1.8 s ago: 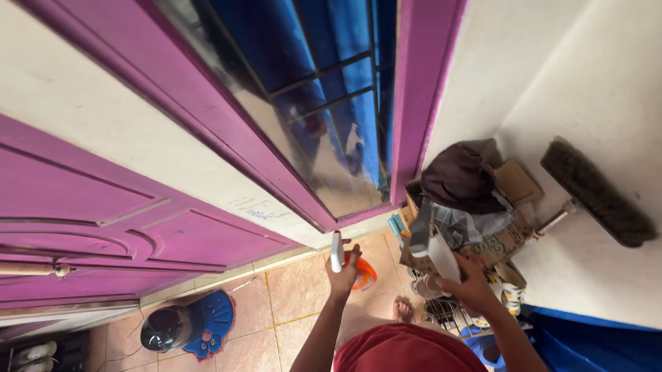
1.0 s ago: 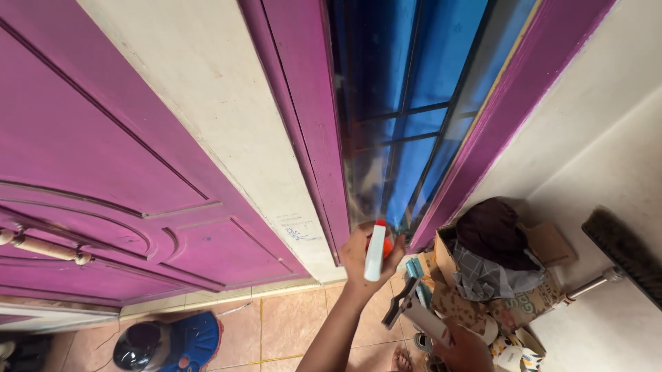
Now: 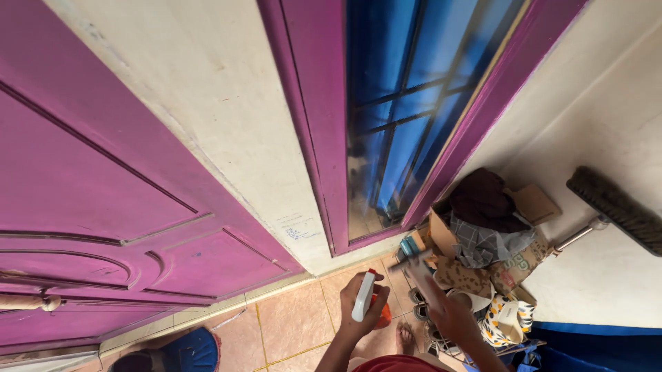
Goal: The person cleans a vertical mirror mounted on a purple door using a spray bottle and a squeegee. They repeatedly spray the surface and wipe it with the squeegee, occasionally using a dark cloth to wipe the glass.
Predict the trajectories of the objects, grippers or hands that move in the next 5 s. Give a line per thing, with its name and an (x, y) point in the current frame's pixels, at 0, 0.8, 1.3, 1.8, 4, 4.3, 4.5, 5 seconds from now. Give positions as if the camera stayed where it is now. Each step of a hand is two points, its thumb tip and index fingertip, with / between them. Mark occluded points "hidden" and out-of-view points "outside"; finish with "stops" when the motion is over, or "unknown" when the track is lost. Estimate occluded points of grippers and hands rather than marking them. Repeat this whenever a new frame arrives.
orange spray bottle with white trigger head: (366, 300) (302, 317) (282, 318) (279, 319) (367, 272) (388, 261) (389, 259) (369, 269)
white handheld squeegee: (422, 279) (412, 144) (402, 180) (410, 176) (434, 146) (439, 140) stops
left hand: (386, 288)/(382, 279) (317, 305)/(314, 297) (296, 307)/(296, 298) (294, 307)/(293, 295) (381, 269)/(372, 271) (399, 251)/(394, 250) (371, 252)/(388, 244) (377, 263)/(376, 261)
right hand: (432, 306)/(430, 276) (403, 173)/(416, 147) (391, 206)/(408, 179) (399, 196)/(422, 169) (424, 182)/(440, 142) (436, 177)/(446, 134) stops

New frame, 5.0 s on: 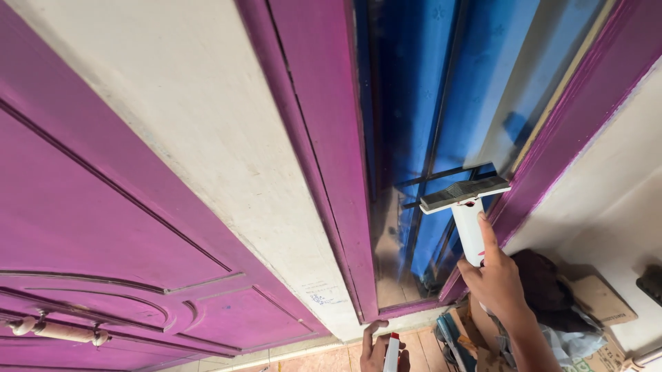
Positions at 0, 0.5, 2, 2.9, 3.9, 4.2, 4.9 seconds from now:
orange spray bottle with white trigger head: (392, 355) outside outside (396, 370) (416, 304) (431, 287) (406, 298)
white handheld squeegee: (472, 224) (471, 225) (438, 302) (441, 350) (448, 360) (446, 362) (436, 350)
left hand: (401, 350)/(400, 347) (375, 355)/(372, 351) (376, 366)/(374, 361) (413, 347)/(402, 346) (440, 288)/(419, 286) (460, 278)/(434, 276) (425, 273)/(409, 287)
right hand: (466, 264)/(483, 215) (463, 266)/(485, 213) (433, 329)/(445, 290) outside/(443, 336) outside/(450, 342) outside/(452, 347) outside/(431, 329)

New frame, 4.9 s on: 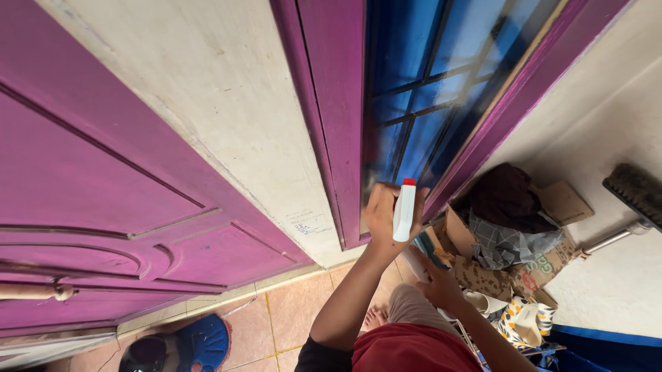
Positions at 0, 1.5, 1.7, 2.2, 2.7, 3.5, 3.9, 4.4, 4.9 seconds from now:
orange spray bottle with white trigger head: (404, 212) (422, 225) (379, 239) (352, 279) (314, 281) (314, 300) (317, 292) (335, 283) (342, 287)
white handheld squeegee: (419, 262) (421, 268) (424, 229) (448, 75) (410, 180) (410, 172) (417, 135) (422, 176) (431, 163)
left hand: (425, 185)/(406, 201) (453, 218)/(422, 207) (408, 230)/(398, 228) (369, 263)/(371, 263) (329, 261)/(329, 266) (326, 281)/(330, 283) (328, 272)/(331, 275) (346, 266)/(348, 267) (354, 271)/(355, 268)
right hand: (422, 283)/(414, 246) (423, 284)/(422, 249) (423, 251)/(429, 222) (440, 123)/(449, 78) (406, 211)/(409, 177) (400, 187)/(407, 168) (409, 162)/(417, 139) (415, 201)/(421, 175) (421, 187)/(436, 160)

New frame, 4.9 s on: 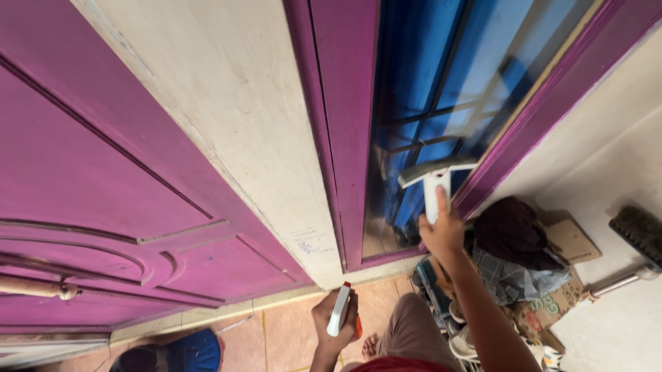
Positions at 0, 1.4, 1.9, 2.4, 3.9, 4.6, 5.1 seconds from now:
orange spray bottle with white trigger head: (340, 311) (321, 289) (331, 290) (328, 299) (321, 328) (326, 313) (342, 321)
white handheld squeegee: (437, 193) (517, 70) (427, 227) (433, 218) (458, 94) (419, 230) (410, 249)
left hand: (354, 296)/(355, 293) (332, 271)/(329, 268) (342, 274)/(342, 276) (338, 282)/(337, 288) (331, 310)/(331, 315) (336, 294)/(335, 300) (351, 302)/(350, 310)
right hand: (426, 215)/(441, 190) (477, 128)/(529, 65) (420, 256)/(434, 211) (423, 240)/(437, 208) (431, 127)/(465, 80) (409, 250)/(420, 224) (406, 268)/(409, 239)

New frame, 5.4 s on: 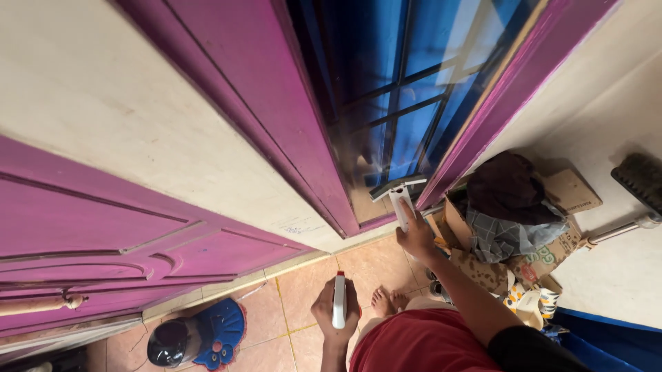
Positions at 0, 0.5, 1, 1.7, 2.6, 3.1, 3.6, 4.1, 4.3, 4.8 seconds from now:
orange spray bottle with white trigger head: (339, 302) (347, 298) (351, 293) (354, 331) (283, 353) (271, 348) (272, 345) (307, 346) (322, 348) (353, 359)
white handheld squeegee: (402, 207) (410, 181) (418, 251) (429, 206) (403, 239) (387, 211) (404, 208) (415, 213) (420, 216) (412, 225)
left hand: (348, 281)/(348, 285) (356, 280)/(355, 284) (360, 274)/(358, 276) (360, 310)/(362, 324) (289, 335)/(290, 335) (280, 331)/(281, 336) (286, 326)/(285, 327) (322, 327)/(324, 334) (336, 327)/(338, 334) (366, 336)/(368, 344)
right hand: (401, 226)/(402, 200) (401, 197)/(409, 179) (418, 267)/(419, 228) (439, 219)/(417, 207) (402, 237)/(406, 235) (386, 206)/(393, 206) (405, 214)/(396, 198) (418, 228)/(402, 205) (425, 233)/(407, 209) (409, 227)/(405, 221)

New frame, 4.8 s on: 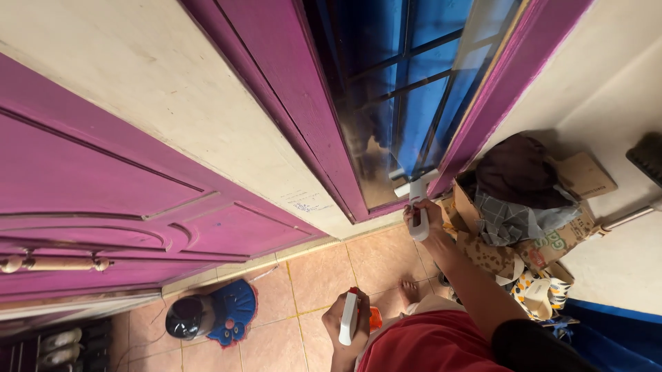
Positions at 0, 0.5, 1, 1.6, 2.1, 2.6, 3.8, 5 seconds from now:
orange spray bottle with white trigger head: (351, 317) (376, 291) (401, 247) (390, 252) (370, 224) (359, 217) (301, 267) (327, 262)
white handheld squeegee: (418, 205) (403, 205) (409, 202) (402, 216) (402, 254) (392, 255) (372, 182) (399, 159)
left hand: (364, 297)/(366, 304) (395, 273)/(386, 268) (422, 226)/(406, 227) (405, 235)/(391, 237) (383, 211)/(370, 216) (376, 209)/(361, 205) (320, 253)/(319, 250) (344, 248)/(343, 242)
right hand: (414, 206)/(411, 201) (401, 207)/(397, 203) (410, 212)/(408, 215) (398, 229)/(392, 231) (394, 230)/(391, 235) (389, 215)/(387, 217) (381, 215)/(362, 180) (389, 189)/(400, 151)

